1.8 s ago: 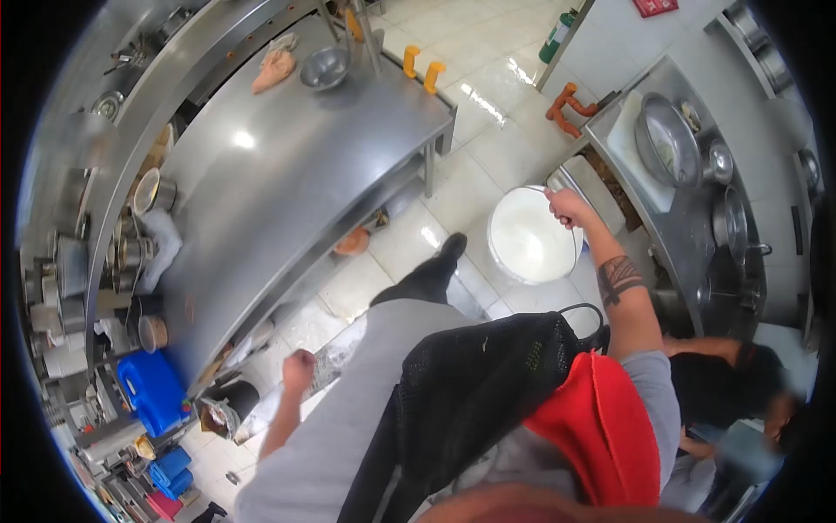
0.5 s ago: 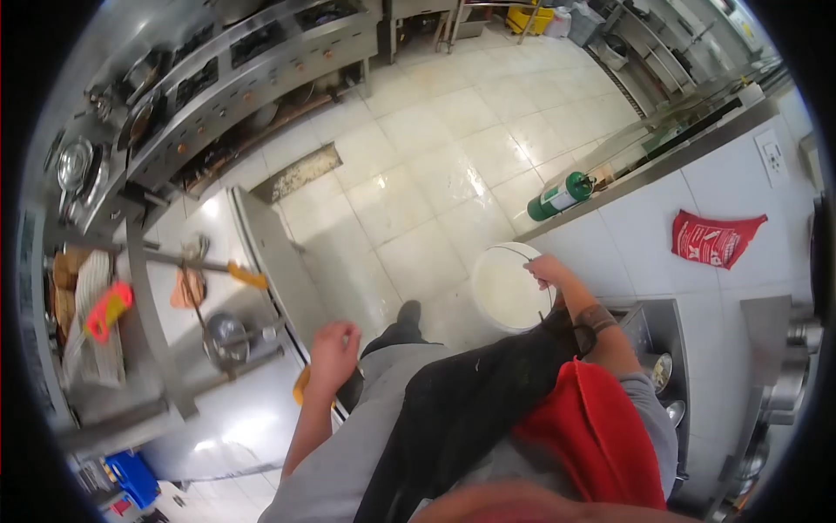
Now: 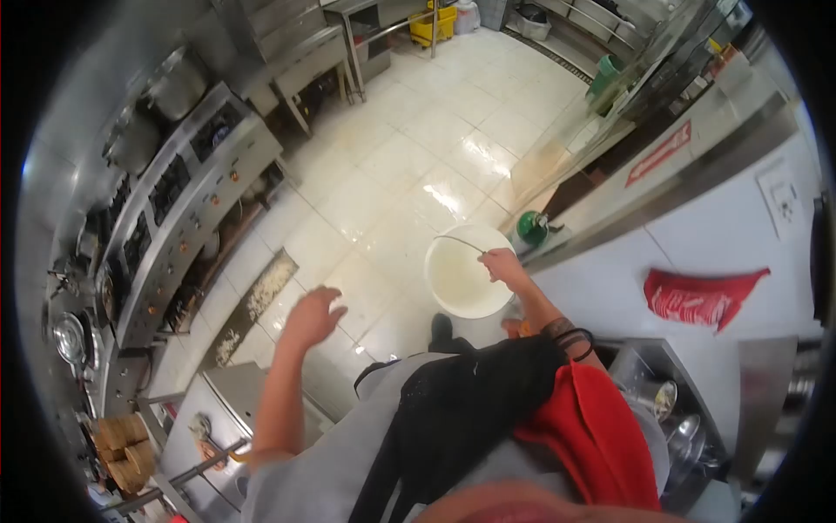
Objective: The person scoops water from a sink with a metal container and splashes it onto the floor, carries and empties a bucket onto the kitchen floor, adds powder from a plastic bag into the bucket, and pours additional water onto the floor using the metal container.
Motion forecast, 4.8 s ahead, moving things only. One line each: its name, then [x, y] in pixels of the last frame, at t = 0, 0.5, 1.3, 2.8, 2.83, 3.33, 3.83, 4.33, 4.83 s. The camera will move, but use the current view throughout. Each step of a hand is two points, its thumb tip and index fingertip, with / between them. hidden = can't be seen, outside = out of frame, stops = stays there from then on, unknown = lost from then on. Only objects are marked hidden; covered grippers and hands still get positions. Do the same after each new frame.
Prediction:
white plastic bucket with wire handle: [469, 272] [463, 168] [532, 111] [484, 28] [484, 27] [501, 25] [511, 20] stops
left hand: [344, 305]/[338, 292] [356, 192]/[353, 185] [366, 129]/[362, 135] [501, 2]/[499, 4] [500, 1]/[498, 3] outside/[508, 2] outside outside unknown
right hand: [483, 256]/[485, 262] [487, 120]/[495, 126] [541, 66]/[541, 71] [568, 40]/[569, 44] [569, 38]/[570, 42] outside outside outside unknown

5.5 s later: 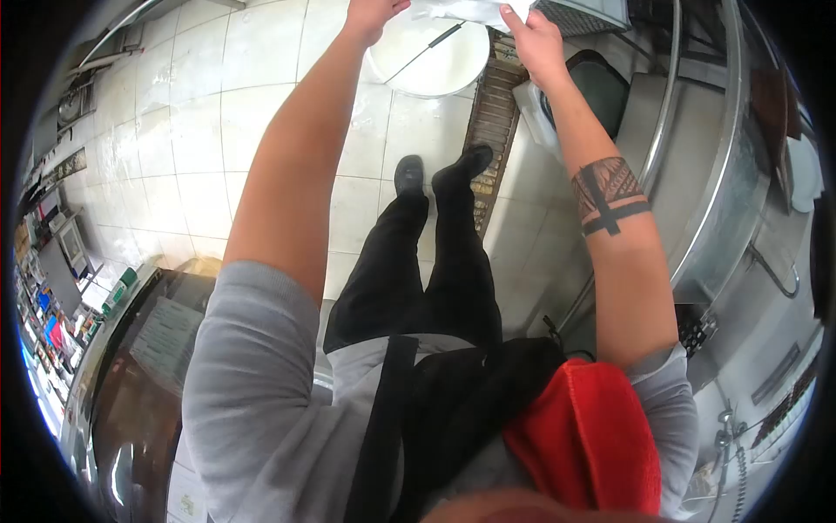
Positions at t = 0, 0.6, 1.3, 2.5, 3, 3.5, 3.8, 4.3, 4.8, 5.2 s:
clear plastic bag of white powder: [464, 10] [476, 1] hidden [707, 21] [753, 53] stops
metal scooping pot with handle: hidden hidden hidden [660, 180] [720, 210] [757, 250] [717, 228] [778, 289] hidden hidden
left hand: outside outside [500, 19]/[520, 16] unknown
right hand: [509, 10]/[513, 14] [519, 8]/[519, 1] [537, 195]/[538, 189] [691, 195]/[687, 188] [715, 254]/[714, 255] [748, 293]/[749, 291] [707, 246]/[708, 252] [767, 327]/[762, 339] unknown

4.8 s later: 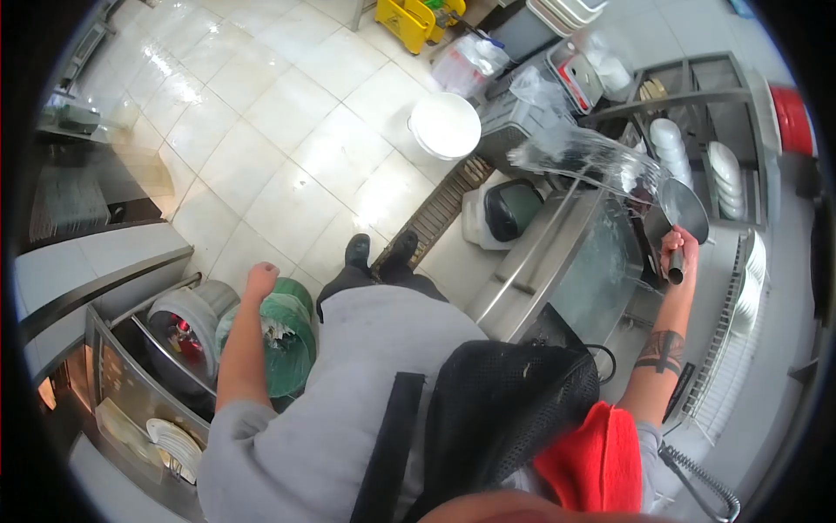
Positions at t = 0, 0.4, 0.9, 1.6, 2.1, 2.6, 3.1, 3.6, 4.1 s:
metal scooping pot with handle: [677, 216] [668, 177] [679, 208] [598, 283] [689, 231] [697, 162] [641, 275] [590, 280] [690, 244]
left hand: [276, 270]/[273, 272] [265, 299]/[263, 300] [289, 271]/[283, 270] [288, 299]/[279, 296] [272, 323]/[263, 314] [261, 365]/[254, 362] [273, 347]/[265, 341] [280, 317]/[271, 312] [275, 332]/[272, 333]
right hand: [677, 225]/[678, 235] [658, 191]/[660, 200] [655, 232]/[662, 234] [592, 287]/[593, 294] [682, 235]/[686, 243] [679, 176]/[676, 183] [618, 284]/[618, 287] [586, 282]/[585, 289] [679, 255]/[680, 265]

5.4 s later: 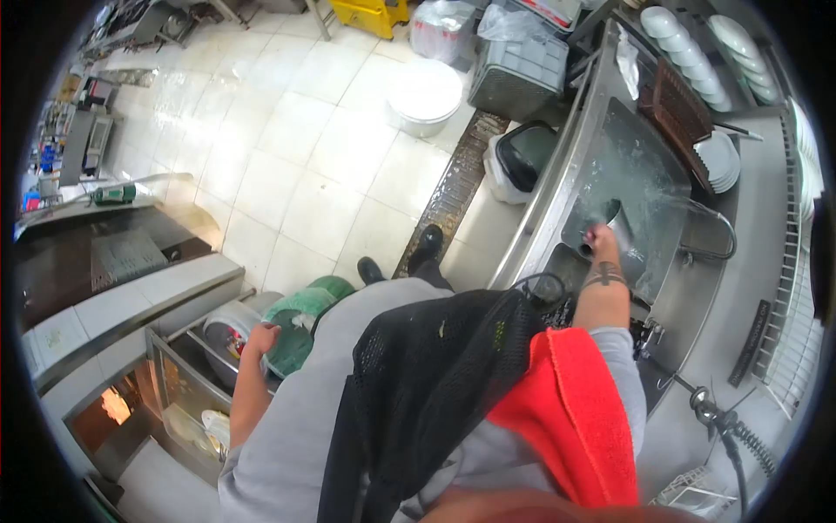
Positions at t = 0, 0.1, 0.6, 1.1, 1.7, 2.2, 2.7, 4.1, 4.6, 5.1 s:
metal scooping pot with handle: [615, 228] [604, 218] [666, 144] [651, 15] [687, 116] [604, 206] [678, 113] [605, 212] [673, 153] [678, 20]
left hand: [278, 328]/[277, 330] [274, 311]/[273, 313] [293, 303]/[291, 298] [295, 347]/[296, 351] [279, 320]/[282, 322] [272, 303]/[272, 304] [296, 302]/[297, 299] [268, 313]/[268, 312] [285, 307]/[284, 305] [292, 340]/[294, 340]
right hand: [596, 226]/[594, 229] [592, 219]/[592, 221] [652, 170]/[657, 182] [640, 37]/[644, 44] [652, 152]/[667, 150] [595, 210]/[598, 216] [673, 141]/[678, 151] [593, 219]/[595, 226] [657, 173]/[662, 186] [665, 49]/[671, 56]

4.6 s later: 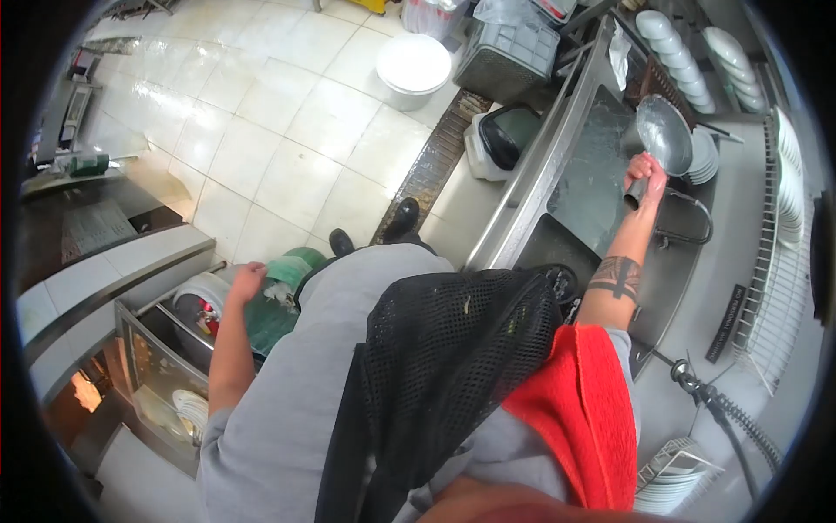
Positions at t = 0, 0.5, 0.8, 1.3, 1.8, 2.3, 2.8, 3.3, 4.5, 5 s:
white plastic bucket with wire handle: [413, 69] [413, 69] [413, 69] [413, 69] [413, 69] [413, 69] [413, 69] [413, 69] [409, 54] [409, 49]
metal scooping pot with handle: [661, 136] [680, 24] outside [639, 207] [616, 163] [658, 37] outside [628, 129] hidden hidden
left hand: [264, 270]/[263, 269] [269, 308]/[270, 308] [265, 304]/[267, 304] [253, 296]/[253, 298] [263, 253]/[261, 251] [267, 278]/[268, 277] [260, 281]/[260, 281] [279, 97]/[276, 101] [377, 40]/[377, 46] [374, 58]/[379, 54]
right hand: [645, 153]/[649, 164] [665, 45]/[669, 51] [651, 6]/[662, 10] [606, 208]/[609, 207] [610, 172]/[612, 180] [651, 63]/[659, 73] [580, 0]/[588, 4] [601, 136]/[606, 141] [475, 22]/[472, 29] [424, 33]/[418, 35]

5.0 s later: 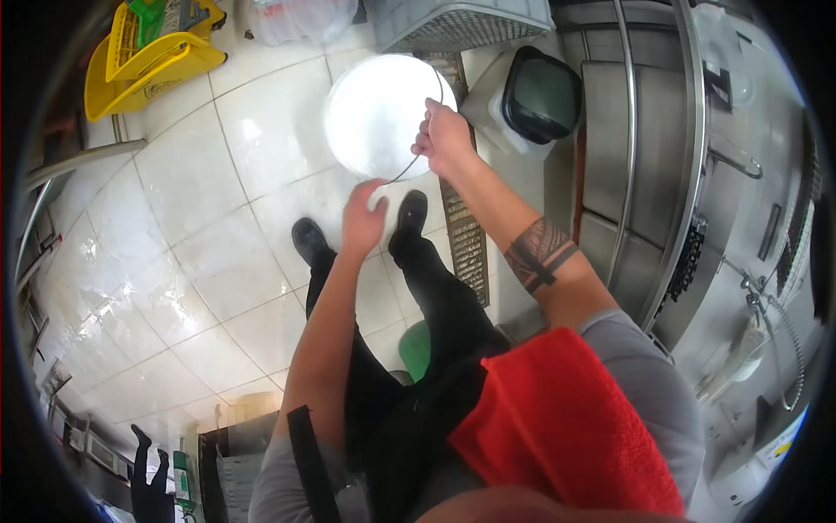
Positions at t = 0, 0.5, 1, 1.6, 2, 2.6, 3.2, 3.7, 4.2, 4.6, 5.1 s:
white plastic bucket with wire handle: [389, 118] [393, 191] [417, 170] [423, 145] [392, 179] [458, 210] [517, 265] [520, 309] [527, 300] [511, 257] [479, 273]
left hand: [382, 200]/[378, 184] [334, 230]/[344, 221] [342, 226]/[350, 225] [350, 185]/[361, 196] [295, 205]/[302, 211] [401, 197]/[388, 203] [528, 244]/[512, 237] [539, 299]/[531, 295] [540, 267]/[524, 265] [538, 225]/[527, 218] [504, 253]/[510, 249]
right hand: [433, 99]/[427, 113] [448, 194]/[448, 205] [469, 175]/[476, 181] [478, 146]/[478, 149] [458, 186]/[452, 186] [512, 228]/[504, 225] [539, 297]/[535, 295] [529, 328]/[523, 327] [553, 328]/[546, 326] [536, 292]/[530, 288] [479, 290]/[472, 288]

